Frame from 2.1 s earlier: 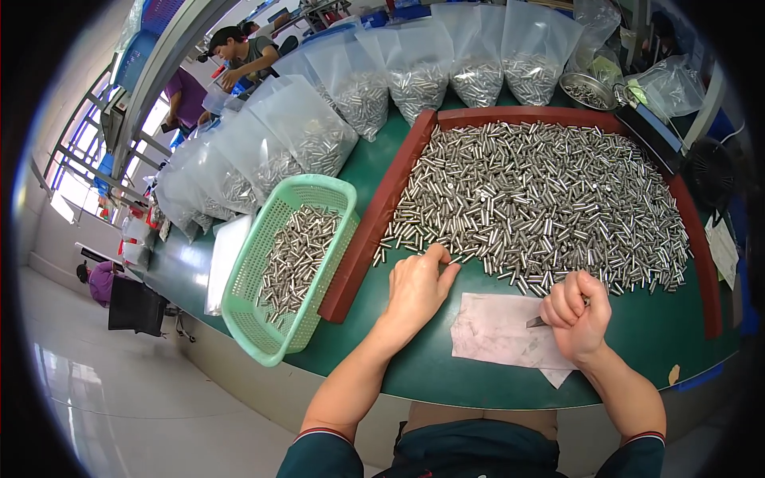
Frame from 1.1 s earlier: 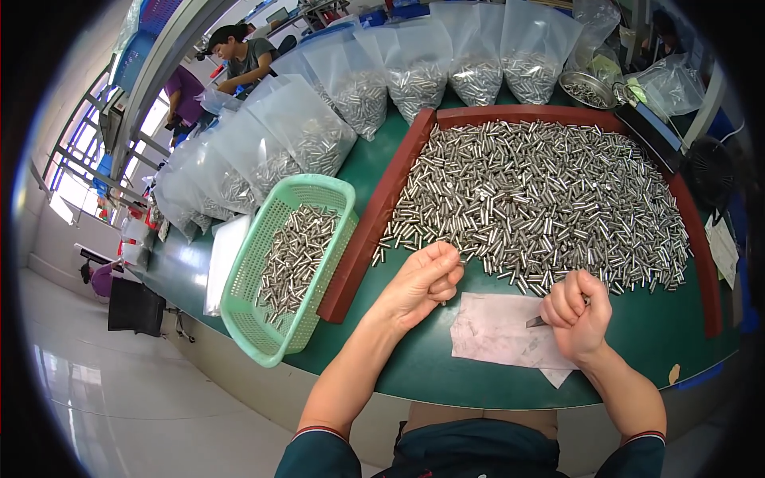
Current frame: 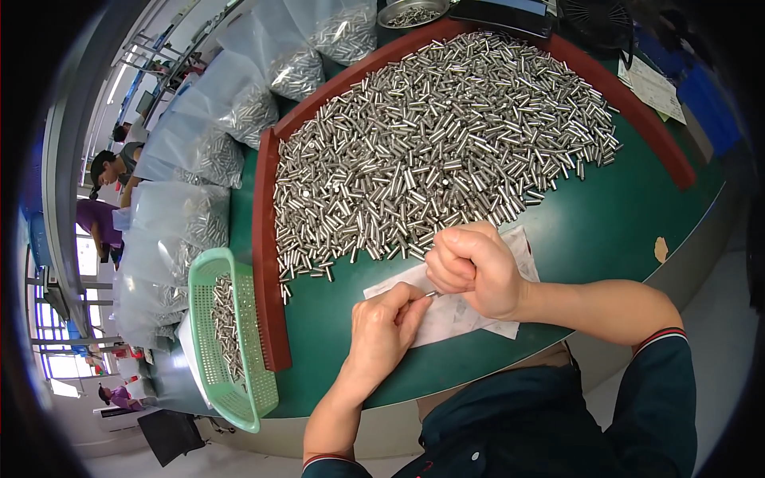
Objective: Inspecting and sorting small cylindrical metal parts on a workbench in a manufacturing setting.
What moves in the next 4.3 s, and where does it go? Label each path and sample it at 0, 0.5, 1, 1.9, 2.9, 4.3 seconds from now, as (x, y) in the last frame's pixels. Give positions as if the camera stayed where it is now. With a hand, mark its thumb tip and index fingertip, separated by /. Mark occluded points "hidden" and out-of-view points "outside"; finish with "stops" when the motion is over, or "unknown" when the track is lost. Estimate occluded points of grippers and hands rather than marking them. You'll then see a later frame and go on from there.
small silver metal cylinder: (428, 295) (428, 295) (414, 288) (371, 282) hidden hidden
small silver metal cylinder: hidden hidden hidden hidden (334, 271) (361, 273)
left hand: (423, 301)/(414, 304) (424, 303)/(416, 303) (421, 299)/(414, 303) (355, 273)/(378, 276) (331, 278)/(321, 279) (353, 273)/(361, 270)
right hand: (443, 233)/(472, 275) (440, 236)/(472, 276) (423, 265)/(447, 293) (447, 220)/(477, 259) (447, 212)/(479, 253) (445, 214)/(475, 253)

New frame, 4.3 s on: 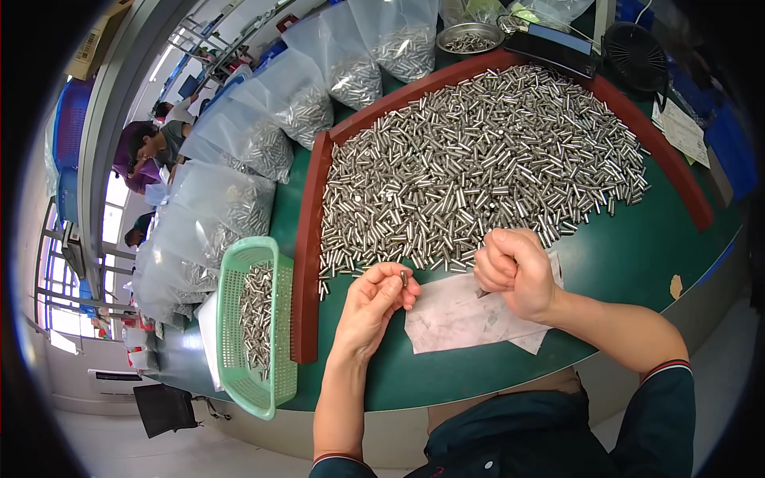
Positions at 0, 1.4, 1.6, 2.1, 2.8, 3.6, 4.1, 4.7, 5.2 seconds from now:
small silver metal cylinder: (404, 280) (413, 281) (455, 298) (442, 289) (426, 280) hidden hidden hidden hidden
small silver metal cylinder: hidden hidden hidden hidden hidden hidden (362, 275) (408, 287) (424, 292)
left hand: (397, 279)/(405, 277) (403, 289)/(399, 287) (447, 304)/(442, 301) (435, 297)/(430, 297) (416, 281)/(425, 278) (326, 264)/(339, 281) (355, 282)/(350, 276) (400, 286)/(401, 287) (418, 293)/(421, 293)

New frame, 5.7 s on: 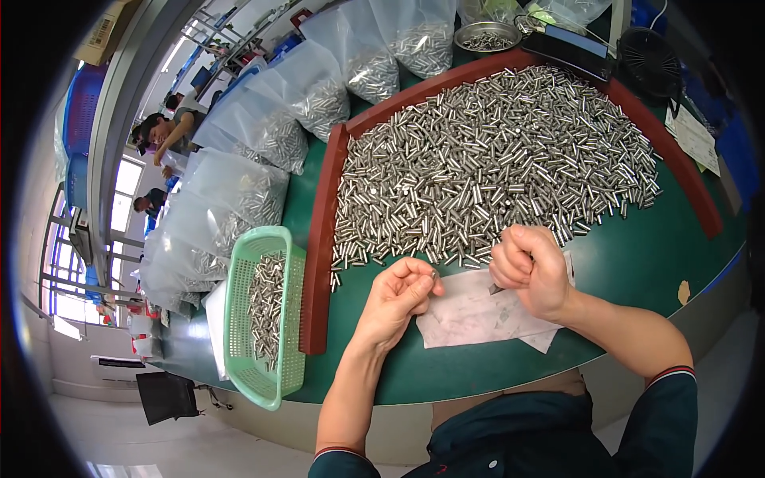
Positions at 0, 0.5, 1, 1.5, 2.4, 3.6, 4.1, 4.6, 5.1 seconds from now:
small silver metal cylinder: (434, 276) (484, 298) (482, 298) (481, 299) (480, 300) hidden hidden hidden hidden
left hand: (426, 277)/(428, 277) (475, 304)/(470, 304) unknown

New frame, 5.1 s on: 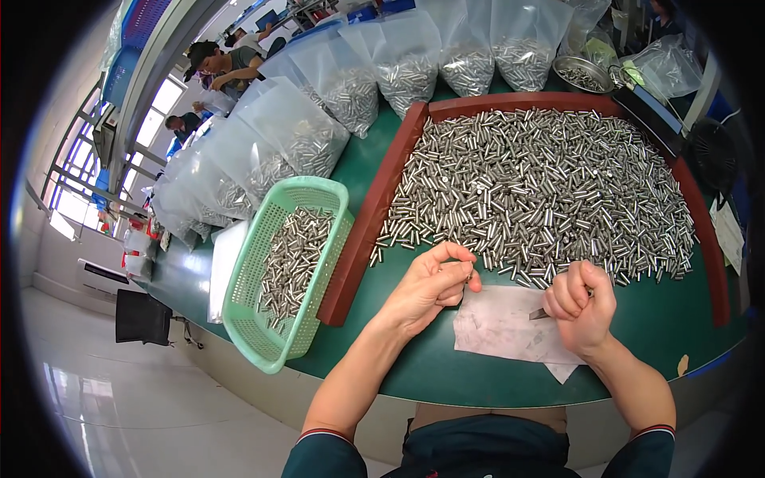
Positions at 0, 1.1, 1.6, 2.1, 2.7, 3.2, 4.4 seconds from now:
small silver metal cylinder: (470, 270) (473, 278) (481, 282) (485, 279) (460, 264) hidden hidden
left hand: (464, 266)/(467, 259) (477, 281)/(473, 275) (482, 288)/(478, 281) (485, 284)/(486, 279) (448, 254)/(469, 260) (411, 246)/(405, 246) (515, 321)/(512, 316)

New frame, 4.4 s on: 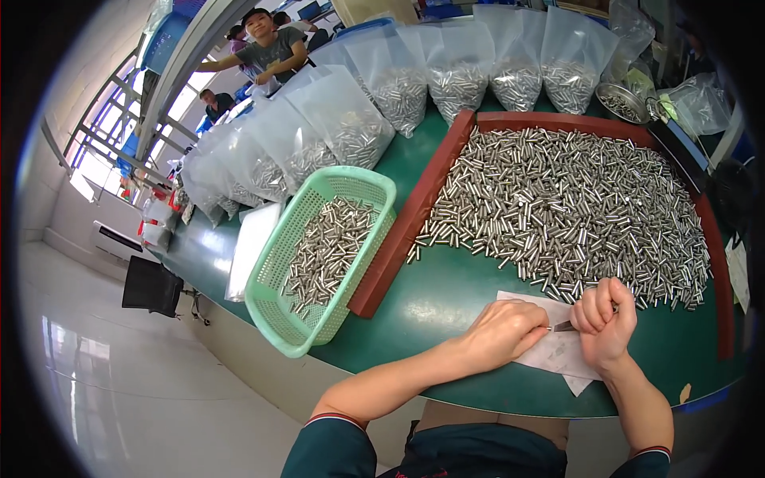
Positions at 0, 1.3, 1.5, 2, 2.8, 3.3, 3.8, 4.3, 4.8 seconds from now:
small silver metal cylinder: (547, 329) (539, 328) (541, 326) (533, 299) hidden hidden hidden hidden hidden
left hand: (541, 332)/(538, 326) (527, 330)/(526, 326) (529, 328)/(529, 325) (526, 297)/(532, 296) (480, 257)/(468, 253) (481, 261)/(473, 258) (491, 260)/(502, 253) (496, 259)/(502, 261) (497, 262)/(506, 259)

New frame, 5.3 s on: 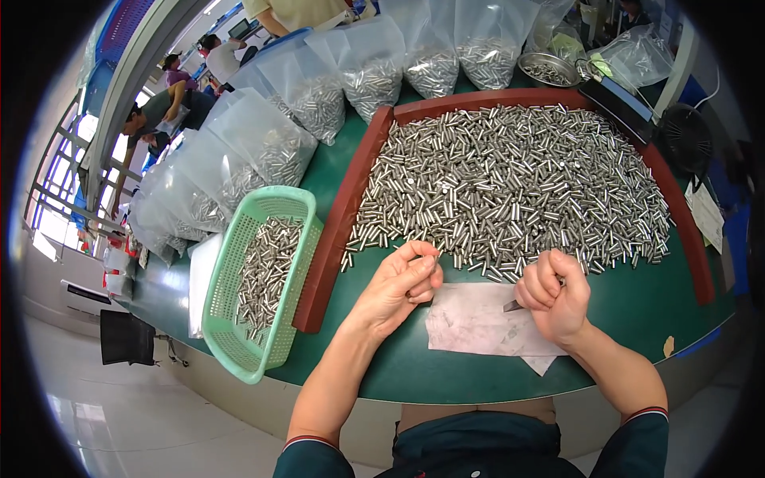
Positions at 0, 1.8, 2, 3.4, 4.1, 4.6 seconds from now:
small silver metal cylinder: (438, 256) (403, 270) hidden hidden hidden hidden
small silver metal cylinder: hidden hidden hidden (430, 264) (492, 311) hidden
left hand: (428, 258)/(435, 254) (389, 238)/(400, 261) (395, 241)/(396, 257) (422, 270)/(421, 267) (479, 317)/(478, 312) unknown

